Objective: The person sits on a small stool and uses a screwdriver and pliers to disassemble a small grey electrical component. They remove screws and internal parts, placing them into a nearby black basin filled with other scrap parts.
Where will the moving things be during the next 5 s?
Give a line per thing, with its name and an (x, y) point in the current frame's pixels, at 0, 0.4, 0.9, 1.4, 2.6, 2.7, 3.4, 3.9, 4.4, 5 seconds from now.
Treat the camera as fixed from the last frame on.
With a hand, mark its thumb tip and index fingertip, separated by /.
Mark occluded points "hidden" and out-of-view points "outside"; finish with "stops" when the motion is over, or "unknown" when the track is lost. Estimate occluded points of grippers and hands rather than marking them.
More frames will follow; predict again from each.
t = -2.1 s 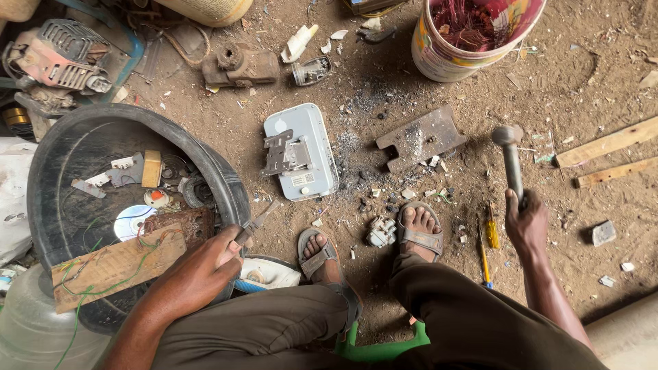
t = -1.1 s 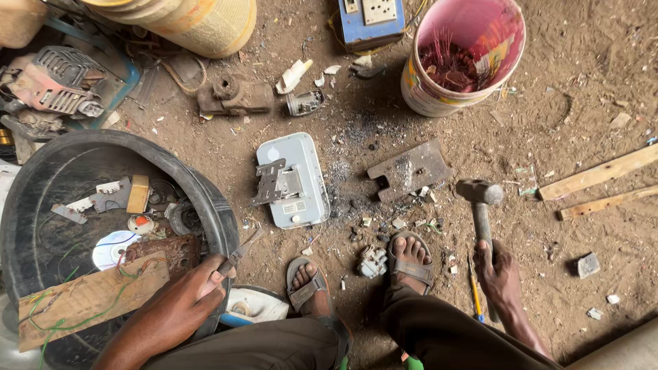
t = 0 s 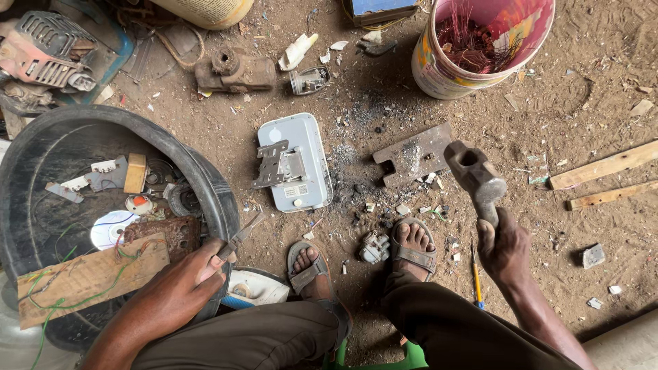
metal hammer: (483, 200) (500, 207) (458, 190) (451, 188) (475, 187) (454, 181) (455, 172) (511, 179) (501, 198) (501, 198)
pink-handled pliers: (231, 246) (232, 245) (281, 259) (307, 236) (313, 238) stops
left hand: (221, 275)/(216, 240) (223, 275)/(214, 239) (269, 276)/(271, 257) (326, 245)/(330, 219) (358, 218)/(354, 198) (359, 216)/(355, 200) (363, 200)/(357, 186) (369, 240)/(371, 230) (379, 267)/(378, 255) (272, 268)/(256, 254)
right hand: (484, 220)/(486, 222) (496, 232)/(494, 232) (468, 208)/(471, 214) (455, 210)/(466, 211) (476, 205)/(476, 199) (460, 201)/(466, 202) (460, 201)/(467, 206) (514, 208)/(509, 220) (450, 183)/(450, 170) (449, 196)/(446, 199)

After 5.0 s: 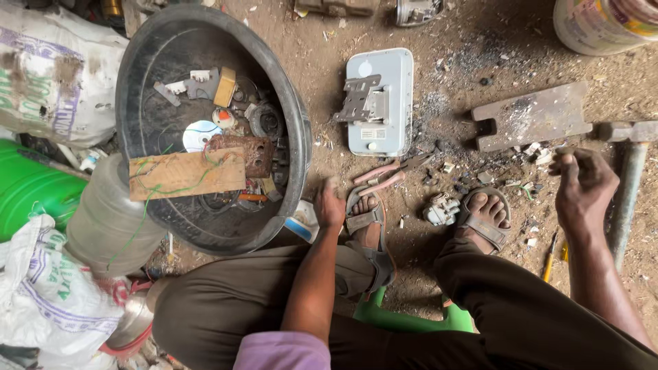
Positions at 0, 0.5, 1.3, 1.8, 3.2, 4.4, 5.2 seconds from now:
small grey metal component: (441, 211) (441, 211) (441, 211) (441, 211) (441, 211) (455, 209) (461, 297)
yellow-handled screwdriver: (564, 251) (564, 251) (564, 251) (564, 251) (564, 251) (564, 251) outside
left hand: (340, 194)/(328, 177) (346, 188)/(342, 176) (417, 158)/(417, 157) (493, 164)/(492, 158) (393, 186)/(386, 168) (445, 222)/(464, 195) (461, 271)/(470, 229)
right hand: (568, 157)/(560, 161) (526, 178)/(532, 170) (557, 205)/(557, 174) (544, 207)/(551, 192) outside (511, 219)/(515, 209) outside

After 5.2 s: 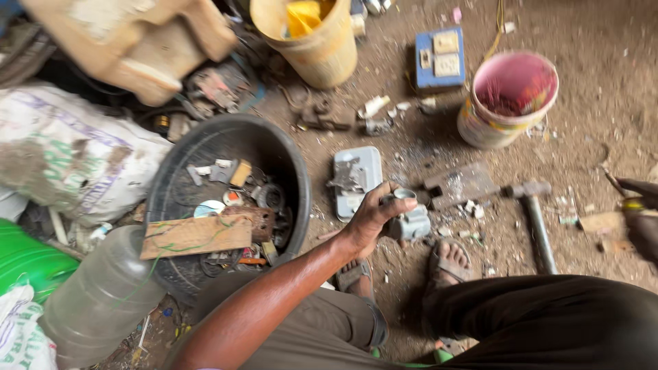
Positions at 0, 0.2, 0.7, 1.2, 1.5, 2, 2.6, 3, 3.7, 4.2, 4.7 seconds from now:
small grey metal component: (408, 218) (398, 246) (382, 268) (380, 256) (390, 251) (391, 249) (400, 254) (414, 254) (409, 250) (398, 252) (391, 251)
yellow-handled screwdriver: (625, 197) (577, 213) (435, 261) (431, 257) (435, 257) (437, 258) (433, 267) (433, 273) (437, 259) (444, 262) (441, 264)
left hand: (405, 204)/(409, 198) (400, 214)/(398, 201) (395, 229)/(397, 222) (400, 225)/(396, 218) (405, 222)/(400, 218) (405, 223)/(402, 221) (416, 238)/(404, 226) (419, 241)/(408, 229) (415, 233)/(408, 229) (410, 232)/(404, 231) (404, 236)/(399, 237)
right hand: (608, 224)/(605, 210) (566, 257)/(549, 234) (458, 278)/(448, 269) (457, 269)/(444, 260) (458, 272)/(447, 258) (457, 272)/(447, 255) (454, 276)/(448, 268) (442, 285)/(446, 296) (457, 285)/(451, 250) (454, 280)/(446, 257) (460, 276)/(456, 258)

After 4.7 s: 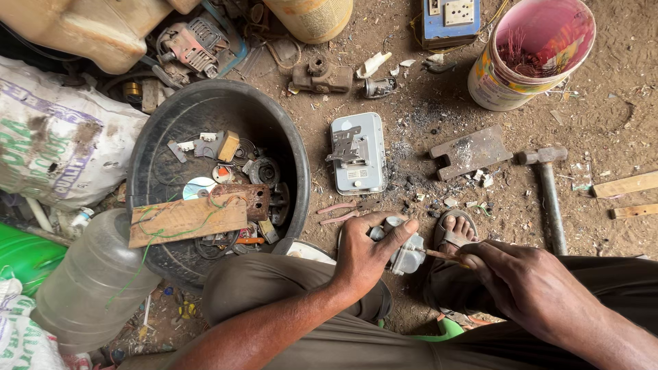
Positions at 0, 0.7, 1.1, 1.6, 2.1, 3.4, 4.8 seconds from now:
small grey metal component: (403, 247) (403, 247) (404, 246) (406, 223) (417, 160) (417, 169) (412, 170)
yellow-handled screwdriver: (452, 258) (459, 258) (458, 259) (476, 234) (485, 157) (479, 169) (473, 171)
left hand: (413, 228)/(407, 229) (412, 227)/(406, 229) (412, 231)/(408, 228) (408, 208)/(410, 209) (422, 138)/(423, 139) (422, 149)/(422, 146) (416, 150)/(417, 150)
right hand: (473, 271)/(468, 252) (469, 276)/(469, 253) (470, 277)/(471, 251) (476, 244)/(469, 225) (492, 160)/(491, 153) (497, 181)/(493, 163) (489, 183)/(481, 163)

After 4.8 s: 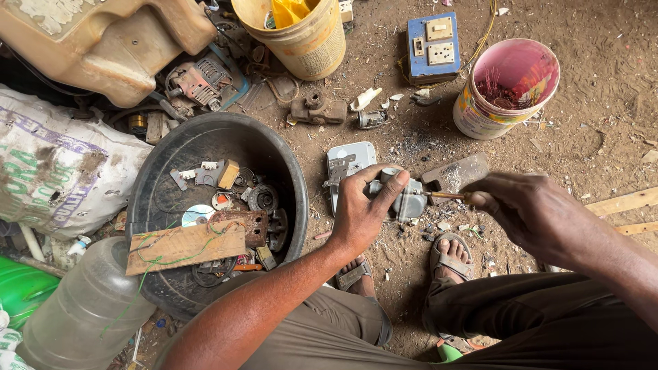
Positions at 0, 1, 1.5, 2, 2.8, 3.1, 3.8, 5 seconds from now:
small grey metal component: (402, 196) (410, 208) (408, 212) (389, 205) (401, 212) (388, 204) (412, 222) (382, 208)
yellow-handled screwdriver: (458, 196) (453, 211) (453, 221) (473, 210) (459, 208) (454, 214) (455, 224) (451, 219)
left hand: (405, 178)/(406, 178) (421, 200)/(415, 194) (419, 202)/(414, 199) (398, 223)/(394, 186) (422, 237)/(400, 192) (404, 215)/(389, 188) (429, 244)/(416, 202) (378, 229)/(392, 181)
right hand: (473, 207)/(464, 189) (442, 221)/(436, 205) (447, 228)/(436, 207) (482, 231)/(471, 201) (438, 230)/(444, 220) (445, 236)/(450, 216) (428, 252)/(422, 192) (474, 238)/(461, 208)

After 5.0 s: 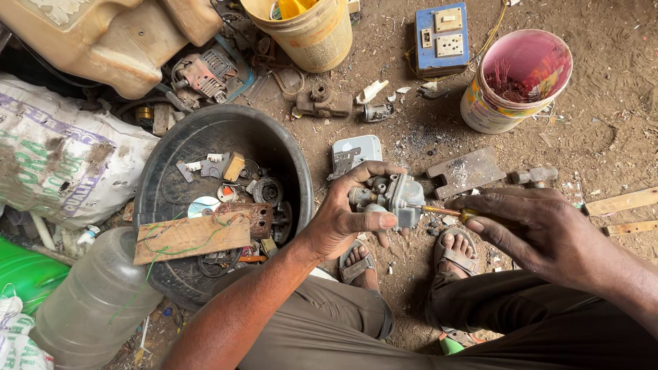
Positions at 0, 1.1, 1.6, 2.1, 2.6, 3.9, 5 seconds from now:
small grey metal component: (391, 200) (396, 205) (396, 206) (399, 221) (401, 227) (401, 221) (395, 216)
yellow-handled screwdriver: (459, 214) (459, 215) (458, 216) (451, 235) (444, 236) (453, 225) (452, 226)
left hand: (387, 220)/(401, 174) (392, 221)/(405, 178) (392, 222)/(405, 177) (406, 257)/(415, 199) (409, 256)/(416, 208) (407, 239)/(414, 199) (400, 226)/(409, 193)
right hand: (481, 233)/(469, 203) (479, 229)/(463, 203) (475, 232)/(461, 203) (468, 244)/(456, 240) (475, 258)/(446, 220) (480, 235)/(472, 217) (476, 236)/(465, 218)

